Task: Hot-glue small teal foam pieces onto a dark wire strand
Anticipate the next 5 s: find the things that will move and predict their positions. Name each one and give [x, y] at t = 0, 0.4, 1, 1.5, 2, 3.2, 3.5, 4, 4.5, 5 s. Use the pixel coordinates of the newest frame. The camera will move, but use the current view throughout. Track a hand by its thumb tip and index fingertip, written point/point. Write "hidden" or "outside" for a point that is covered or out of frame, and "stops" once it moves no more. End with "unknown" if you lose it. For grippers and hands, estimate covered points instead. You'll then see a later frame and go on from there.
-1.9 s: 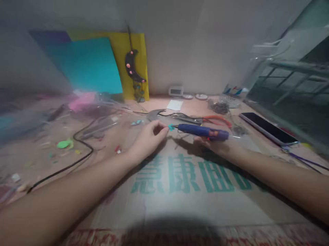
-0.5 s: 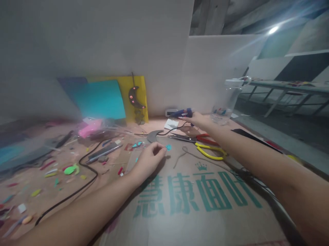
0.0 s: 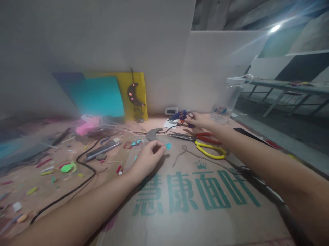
small teal foam piece: [168, 146] [168, 145] [170, 149] [173, 154] [173, 154] [173, 154] [173, 154] [171, 151] [172, 152] [172, 154]
dark wire strand: [180, 154] [180, 154] [178, 150] [176, 151] stops
left hand: [165, 147]/[164, 151] [166, 146]/[164, 150] [167, 150]/[166, 154] [167, 154]/[169, 158] [168, 154]/[169, 157] [169, 154]/[171, 157] [170, 153]/[171, 157] [168, 151]/[167, 156] [168, 152]/[167, 156] [169, 156]/[169, 159]
right hand: [184, 120]/[188, 116] [183, 153]/[179, 150] [182, 149]/[178, 152] [178, 149]/[178, 151] [177, 151]/[176, 151] [175, 150]/[176, 155] [175, 151]/[176, 155] [177, 149]/[178, 151] [177, 150]/[177, 148] [174, 154]/[174, 154]

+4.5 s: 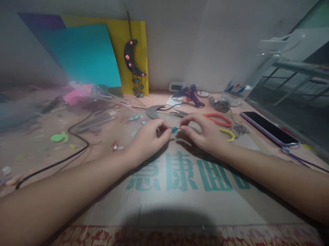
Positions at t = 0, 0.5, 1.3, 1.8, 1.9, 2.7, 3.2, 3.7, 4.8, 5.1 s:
right hand: [181, 128]/[181, 126] [177, 132]/[177, 132] [178, 130]/[179, 135] [174, 137]/[177, 143] [174, 137]/[176, 143] [180, 124]/[179, 129] [179, 128]/[178, 130] [180, 127]/[179, 130] [178, 131]/[177, 127] [179, 129]/[180, 131]

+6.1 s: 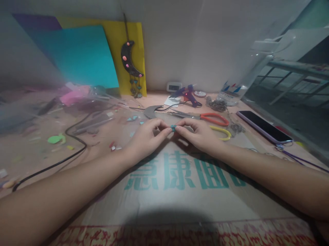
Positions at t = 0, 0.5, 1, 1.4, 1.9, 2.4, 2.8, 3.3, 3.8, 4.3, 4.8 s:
right hand: [176, 128]/[175, 132] [177, 128]/[175, 137] [177, 130]/[176, 134] [178, 127]/[175, 130] [176, 128]/[176, 129] [177, 129]/[177, 129] [177, 130]/[175, 131] [180, 126]/[175, 115] [177, 127]/[175, 127] [178, 128]/[177, 132] [182, 125]/[175, 121]

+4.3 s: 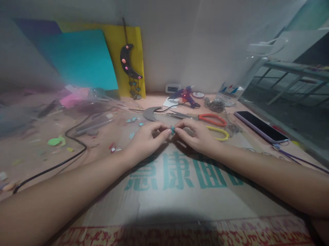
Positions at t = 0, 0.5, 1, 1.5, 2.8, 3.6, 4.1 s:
left hand: [171, 131]/[172, 133] [169, 134]/[169, 137] [170, 134]/[168, 138] [169, 132]/[167, 136] [170, 133]/[168, 136] [169, 133]/[168, 135] [167, 129]/[164, 132]
right hand: [176, 129]/[175, 132] [180, 126]/[174, 122] [176, 129]/[174, 129] [176, 130]/[176, 130] [174, 132]/[174, 136] stops

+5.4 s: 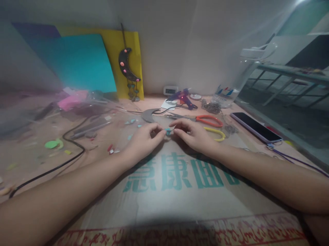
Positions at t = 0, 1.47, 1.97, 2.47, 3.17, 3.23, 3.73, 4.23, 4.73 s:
blue hot glue gun: [182, 96] [182, 96] [182, 96] [187, 89] [196, 78] [200, 79] [206, 125] [200, 132] [200, 131]
right hand: [175, 130]/[170, 127] [196, 112]/[192, 111] [202, 107]/[198, 100] unknown

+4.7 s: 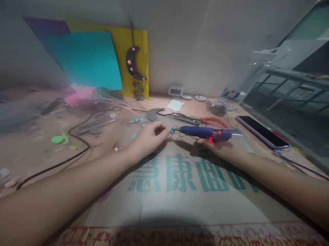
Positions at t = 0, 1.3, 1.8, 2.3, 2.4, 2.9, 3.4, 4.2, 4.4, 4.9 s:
blue hot glue gun: [207, 133] [207, 134] [206, 134] [206, 133] [206, 133] [214, 126] [214, 90] [190, 98] stops
right hand: [197, 139]/[198, 129] [196, 137]/[200, 130] [196, 140]/[200, 126] [196, 138]/[198, 129] [197, 137]/[201, 125] [203, 130]/[204, 138] [203, 97]/[202, 100] [197, 103]/[196, 105] [190, 125]/[179, 115] [183, 131]/[184, 133]

